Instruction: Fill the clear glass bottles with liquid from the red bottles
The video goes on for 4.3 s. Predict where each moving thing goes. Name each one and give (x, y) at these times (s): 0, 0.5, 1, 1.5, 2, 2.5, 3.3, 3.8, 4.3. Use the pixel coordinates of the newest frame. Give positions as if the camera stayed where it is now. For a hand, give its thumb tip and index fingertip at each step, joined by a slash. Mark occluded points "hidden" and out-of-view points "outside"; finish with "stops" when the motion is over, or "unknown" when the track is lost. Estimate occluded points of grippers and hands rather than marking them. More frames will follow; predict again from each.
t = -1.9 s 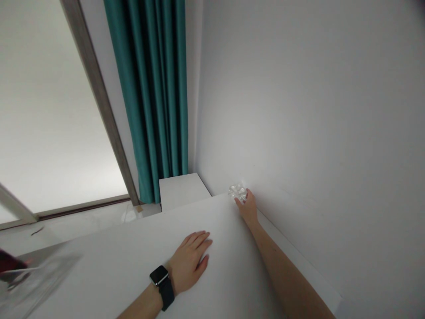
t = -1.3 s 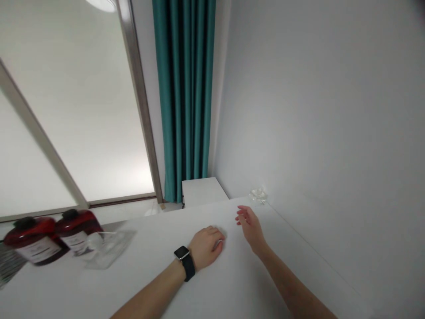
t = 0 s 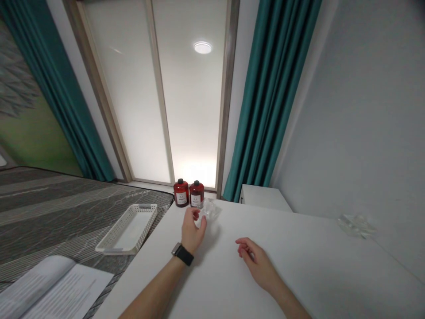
clear square glass bottle: (210, 212) (208, 210) (234, 239) (241, 248) (241, 242) (232, 239) (238, 248) (242, 257) (238, 252)
white pump top with tube: (207, 207) (207, 205) (235, 231) (240, 231) (240, 228) (241, 237) (251, 246) (245, 244) (247, 244)
left hand: (202, 216)/(202, 211) (212, 214)/(204, 206) (236, 254)/(230, 217) (232, 232)/(237, 237) (234, 240)/(237, 229) (234, 248)/(231, 225) (245, 258)/(239, 235) (242, 268)/(240, 239) (244, 270)/(239, 242)
right hand: (239, 251)/(235, 246) (240, 251)/(234, 245) (243, 254)/(241, 232) (251, 241)/(244, 231) (244, 250)/(247, 231) (256, 240)/(251, 234) (249, 249)/(247, 242) (250, 244)/(246, 240) (242, 244)/(242, 242)

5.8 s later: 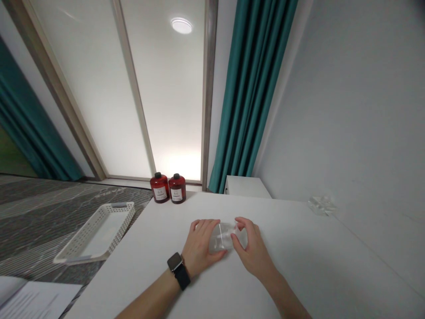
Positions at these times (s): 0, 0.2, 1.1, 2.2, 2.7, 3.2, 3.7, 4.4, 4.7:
white pump top with tube: (236, 233) (235, 233) (236, 232) (235, 230) (237, 232) (235, 232) (237, 230) (243, 229) (243, 228)
left hand: (221, 248)/(221, 224) (220, 248)/(220, 223) (223, 251)/(221, 225) (224, 250)/(221, 223) (223, 249)/(220, 222) (224, 251)/(222, 223) (222, 250)/(220, 222) (219, 253)/(215, 230) (220, 254)/(216, 231)
right hand: (234, 234)/(234, 222) (238, 241)/(232, 221) (231, 235)/(235, 230) (234, 233)/(235, 227) (243, 235)/(232, 221) (236, 240)/(231, 219) (240, 230)/(237, 226) (248, 226)/(246, 224) (246, 226)/(244, 225)

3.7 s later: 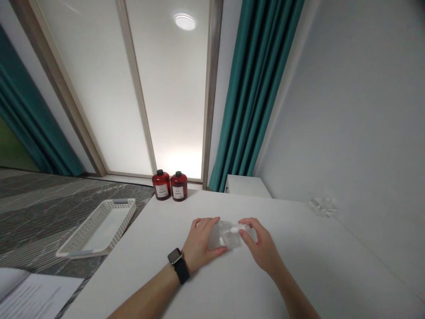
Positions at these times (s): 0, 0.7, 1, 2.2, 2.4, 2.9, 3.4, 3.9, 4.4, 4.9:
white pump top with tube: (240, 229) (247, 228) (247, 227) (243, 210) stops
left hand: (223, 248)/(222, 221) (220, 251)/(217, 228) (221, 252)/(217, 229) (221, 252)/(217, 228) (221, 252)/(218, 228) (220, 251)/(218, 228) (220, 251)/(218, 227) (219, 250)/(218, 223) (192, 206)/(192, 197) (183, 182)/(185, 169)
right hand: (241, 229)/(239, 225) (250, 225)/(247, 223) (248, 225)/(245, 224) (243, 212)/(244, 210) (242, 213)/(243, 211) (242, 214)/(243, 203) (243, 211)/(244, 203) (230, 252)/(230, 220) (228, 248)/(231, 219) (227, 247)/(230, 219)

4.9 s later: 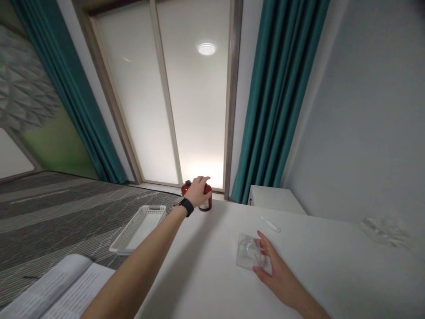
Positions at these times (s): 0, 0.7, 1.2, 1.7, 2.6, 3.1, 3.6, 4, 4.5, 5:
red bottle with white label: (205, 198) (216, 209) (216, 217) (216, 239) (218, 241) (219, 247) (219, 249) (217, 252) (215, 258) (215, 257)
black screw cap: (210, 189) (216, 195) (221, 200) (217, 224) (218, 229) (217, 231) (220, 232) (219, 237) (214, 243) (214, 242)
left hand: (210, 192)/(212, 180) (220, 209)/(217, 190) (222, 221)/(219, 207) (223, 254)/(219, 223) (223, 260)/(216, 230) (222, 263)/(219, 228) (217, 228)/(225, 222) (216, 236)/(224, 233) (212, 241)/(219, 238) (211, 237)/(219, 237)
right hand: (257, 265)/(259, 234) (257, 264)/(258, 234) (256, 265)/(258, 234) (264, 254)/(262, 235) (218, 231)/(217, 229) (224, 231)/(215, 216) (227, 257)/(232, 231) (221, 259)/(228, 231) (210, 269)/(223, 236) (209, 270)/(222, 236)

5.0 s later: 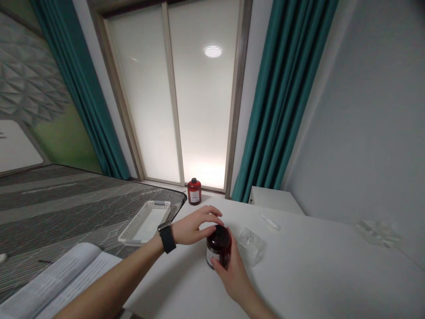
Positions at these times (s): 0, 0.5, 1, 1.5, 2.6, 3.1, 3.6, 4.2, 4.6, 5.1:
red bottle with white label: (218, 248) (218, 248) (218, 249) (219, 249) (218, 248) (220, 254) (238, 275) (260, 287) (261, 287) (254, 282)
black screw cap: (220, 231) (219, 230) (221, 232) (222, 232) (221, 230) (209, 218) (218, 229) (228, 230) (224, 230) (226, 222)
left hand: (217, 227)/(225, 227) (214, 222)/(217, 224) (218, 231)/(218, 231) (218, 231)/(222, 232) (219, 229)/(219, 230) (211, 215)/(213, 216) (220, 227)/(216, 228) (231, 234)/(227, 233) (223, 235)/(228, 221) (226, 226)/(226, 209)
right hand: (214, 259)/(226, 229) (213, 259)/(225, 229) (213, 258)/(225, 229) (212, 258)/(225, 228) (212, 259)/(225, 229) (216, 268)/(226, 234) (236, 299)/(241, 251) (254, 309)/(263, 264) (258, 310)/(263, 265) (254, 310)/(258, 264)

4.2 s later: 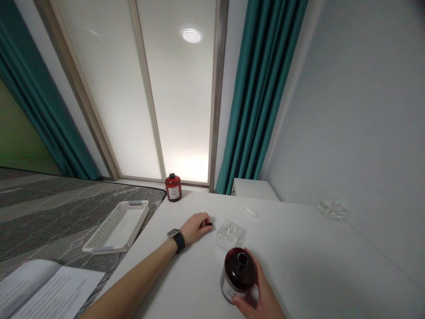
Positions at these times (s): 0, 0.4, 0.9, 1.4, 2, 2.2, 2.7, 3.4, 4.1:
clear square glass bottle: (230, 236) (230, 236) (230, 236) (230, 236) (230, 236) (230, 236) (230, 236) (230, 236) (221, 228)
black screw cap: (209, 224) (204, 225) (206, 216) (229, 215) (238, 217) (247, 213) (257, 226) stops
left hand: (211, 227)/(208, 227) (204, 230)/(209, 215) (206, 220)/(206, 204) (230, 221)/(225, 195) (239, 224)/(236, 194) (233, 217)/(232, 195) (213, 218)/(216, 219) (217, 244)/(229, 221) (218, 234)/(217, 220)
right hand: (233, 296)/(241, 252) (236, 296)/(241, 252) (233, 297)/(237, 253) (243, 222)/(239, 216) (240, 224)/(236, 216) (249, 220)/(247, 214) (259, 229)/(257, 225) (267, 225)/(261, 220) (236, 299)/(244, 245)

